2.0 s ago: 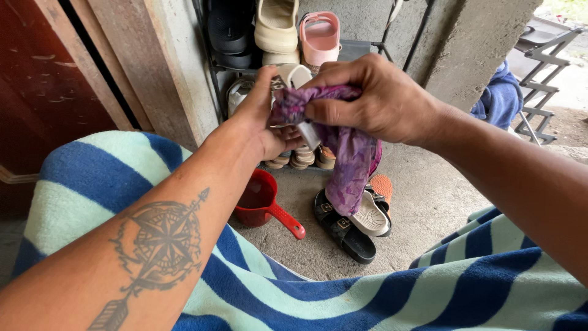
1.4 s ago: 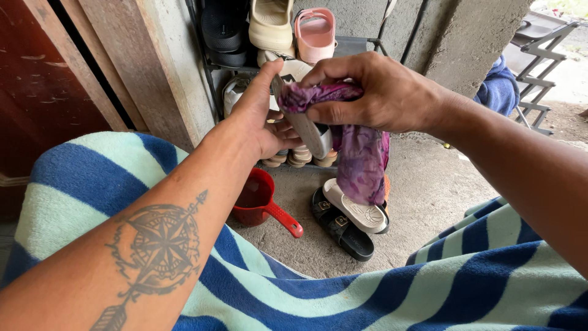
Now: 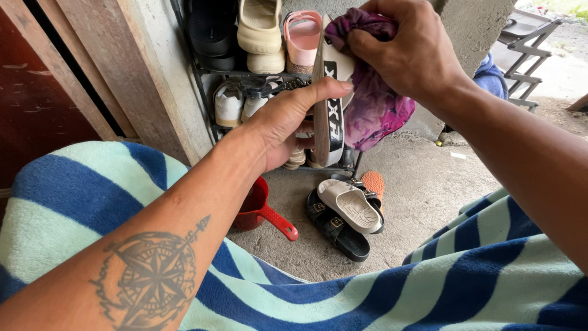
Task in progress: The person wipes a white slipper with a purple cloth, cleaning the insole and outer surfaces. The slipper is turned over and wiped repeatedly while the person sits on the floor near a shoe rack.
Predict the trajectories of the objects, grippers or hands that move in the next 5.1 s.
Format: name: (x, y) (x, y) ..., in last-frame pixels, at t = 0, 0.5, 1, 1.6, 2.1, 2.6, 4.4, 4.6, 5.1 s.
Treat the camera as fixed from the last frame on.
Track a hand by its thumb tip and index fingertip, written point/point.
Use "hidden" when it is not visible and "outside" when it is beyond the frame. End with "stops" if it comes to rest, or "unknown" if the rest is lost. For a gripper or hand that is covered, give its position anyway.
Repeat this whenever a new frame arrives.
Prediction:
white slipper with black lettering: (331, 99) (324, 100) (337, 102) (326, 104) (321, 115) (344, 90) (330, 96) (329, 101) (320, 97)
purple floral cloth: (375, 92) (376, 99) (388, 86) (392, 104) (381, 115) (401, 72) (402, 89) (427, 85) (431, 87)
left hand: (341, 92)/(337, 107) (341, 89)/(336, 111) (360, 95)/(353, 117) (344, 95)/(344, 112) (345, 101)/(343, 117) (349, 101)/(354, 112) (314, 48)/(363, 78) (310, 55)/(361, 80) (290, 45)/(360, 80)
right hand: (347, 35)/(356, 25) (347, 33)/(353, 6) (367, 21)/(379, 13) (351, 53)/(351, 45) (340, 62)/(343, 49) (401, 5)/(393, 10) (373, 14)/(381, 9) (375, 42)/(373, 30) (373, 36)/(378, 18)

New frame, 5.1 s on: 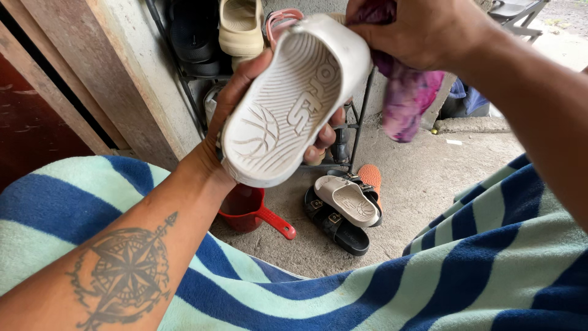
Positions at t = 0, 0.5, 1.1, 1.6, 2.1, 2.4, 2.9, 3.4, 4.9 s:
white slipper with black lettering: (294, 99) (268, 89) (267, 98) (271, 89) (270, 90) (265, 99) (270, 98) (294, 104) (241, 75)
purple floral cloth: (407, 81) (401, 60) (397, 91) (385, 86) (362, 78) (322, 148) (315, 157) (335, 135) (305, 164)
left hand: (258, 50)/(333, 79) (223, 37)/(306, 60) (230, 42)/(304, 80) (231, 31)/(307, 64) (229, 57)/(287, 68) (225, 65)/(284, 71) (247, 57)/(296, 73) (273, 60)/(318, 75) (209, 53)/(262, 56)
right hand: (345, 34)/(349, 16) outside (338, 31)/(333, 22) outside/(360, 18) (338, 29)/(347, 14) (278, 101)/(271, 84) (278, 94)/(266, 79) (293, 72)/(282, 72) (247, 109)/(262, 68)

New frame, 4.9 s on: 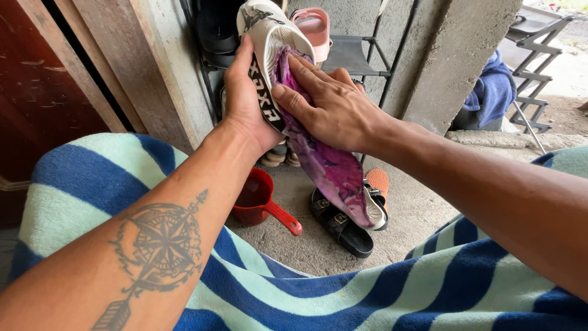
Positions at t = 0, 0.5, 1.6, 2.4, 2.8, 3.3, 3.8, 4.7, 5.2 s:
white slipper with black lettering: (271, 63) (253, 59) (251, 62) (274, 70) (299, 80) (278, 81) (287, 83) (271, 68) (287, 67)
purple floral cloth: (326, 156) (321, 158) (323, 166) (338, 154) (338, 137) (348, 159) (343, 150) (353, 116) (333, 121)
left hand: (243, 38)/(294, 44) (216, 40)/(267, 37) (220, 41)/(275, 33) (242, 45)/(293, 48) (269, 42)/(323, 47) (248, 49)/(297, 53) (260, 54)/(310, 55) (236, 38)/(289, 36) (257, 33)/(317, 40)
right hand: (277, 96)/(293, 57) (287, 115)/(266, 85) (291, 93)/(277, 90) (308, 105)/(274, 82) (314, 69)/(300, 60) (311, 108)/(272, 95) (309, 91)/(276, 75) (320, 55)/(305, 61) (315, 58)/(308, 48)

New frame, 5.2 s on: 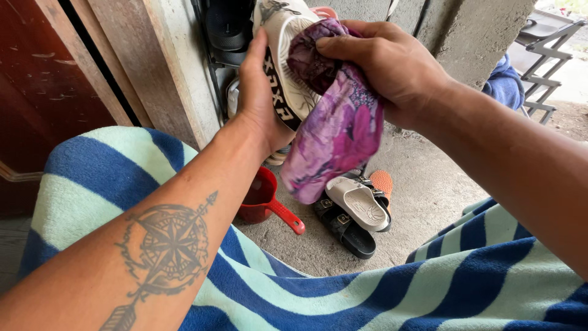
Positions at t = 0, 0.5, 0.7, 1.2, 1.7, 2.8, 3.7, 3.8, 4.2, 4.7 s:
white slipper with black lettering: (289, 64) (302, 75) (307, 80) (303, 76) (296, 71) (300, 77) (260, 75) (256, 76) (252, 84) (270, 74)
purple floral cloth: (335, 120) (350, 140) (353, 136) (355, 138) (362, 136) (348, 144) (342, 148) (332, 144) (340, 150) (347, 135)
left hand: (261, 30)/(321, 38) (276, 37)/(330, 42) (282, 43)/(334, 46) (276, 43)/(328, 43) (263, 37)/(319, 36) (275, 43)/(328, 46) (234, 63)/(276, 48) (231, 66)/(269, 52) (228, 81)/(259, 74) (233, 51)/(284, 37)
right hand: (319, 55)/(312, 46) (313, 79)/(314, 60) (319, 72)/(318, 61) (320, 73)/(318, 61) (314, 88)/(310, 75) (314, 84)/(307, 64) (298, 101)/(290, 81) (293, 105)/(283, 81) (298, 109)/(289, 88) (313, 93)/(308, 77)

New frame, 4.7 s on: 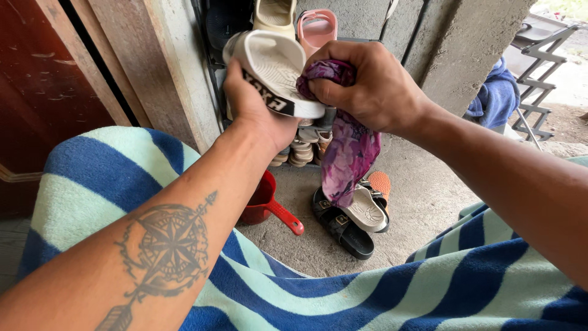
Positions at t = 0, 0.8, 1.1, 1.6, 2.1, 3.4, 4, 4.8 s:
white slipper with black lettering: (274, 74) (308, 73) (336, 83) (331, 82) (320, 77) (331, 78) (296, 82) (314, 97)
purple floral cloth: (349, 136) (377, 96) (395, 81) (393, 93) (370, 42) (363, 72) (343, 70) (330, 68)
left hand: (238, 50)/(289, 37) (269, 35)/(333, 47) (295, 38)/(356, 56) (294, 28)/(363, 52) (284, 30)/(344, 51) (323, 58)/(305, 98) (286, 18)/(335, 22) (289, 31)/(345, 44)
right hand: (316, 94)/(312, 78) (351, 33)/(352, 32) (376, 12)/(385, 5) (378, 8)/(384, 6) outside (373, 37)/(373, 45) (365, 39)/(369, 50) (322, 73)/(329, 48)

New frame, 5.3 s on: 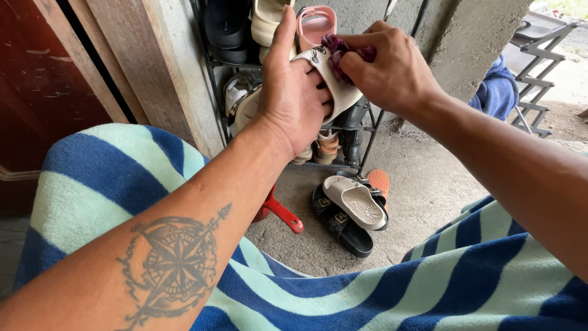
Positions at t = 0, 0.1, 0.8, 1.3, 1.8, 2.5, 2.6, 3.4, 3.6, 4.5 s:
white slipper with black lettering: (320, 83) (316, 86) (303, 78) (293, 70) (297, 76) (298, 95) (299, 94) (298, 109) (300, 110) (295, 94)
purple floral cloth: (344, 57) (333, 67) (323, 84) (319, 94) (333, 86) (329, 85) (338, 79) (324, 97) (332, 92) (356, 83)
left hand: (282, 14)/(338, 48) (278, 13)/(336, 42) (259, 3)/(326, 24) (233, 7)/(306, 26) (228, 21)/(293, 35) (211, 33)/(278, 31) (211, 38)/(279, 44) (217, 61)/(275, 59) (220, 58)/(276, 53) (274, 55)/(287, 62)
right hand: (345, 58)/(335, 45) (341, 72)/(328, 55) (333, 84)/(318, 59) (326, 90)/(308, 65) (337, 87)/(318, 58) (342, 87)/(324, 43) (345, 82)/(331, 39) (342, 84)/(317, 64) (347, 77)/(325, 62) (356, 56)/(353, 51)

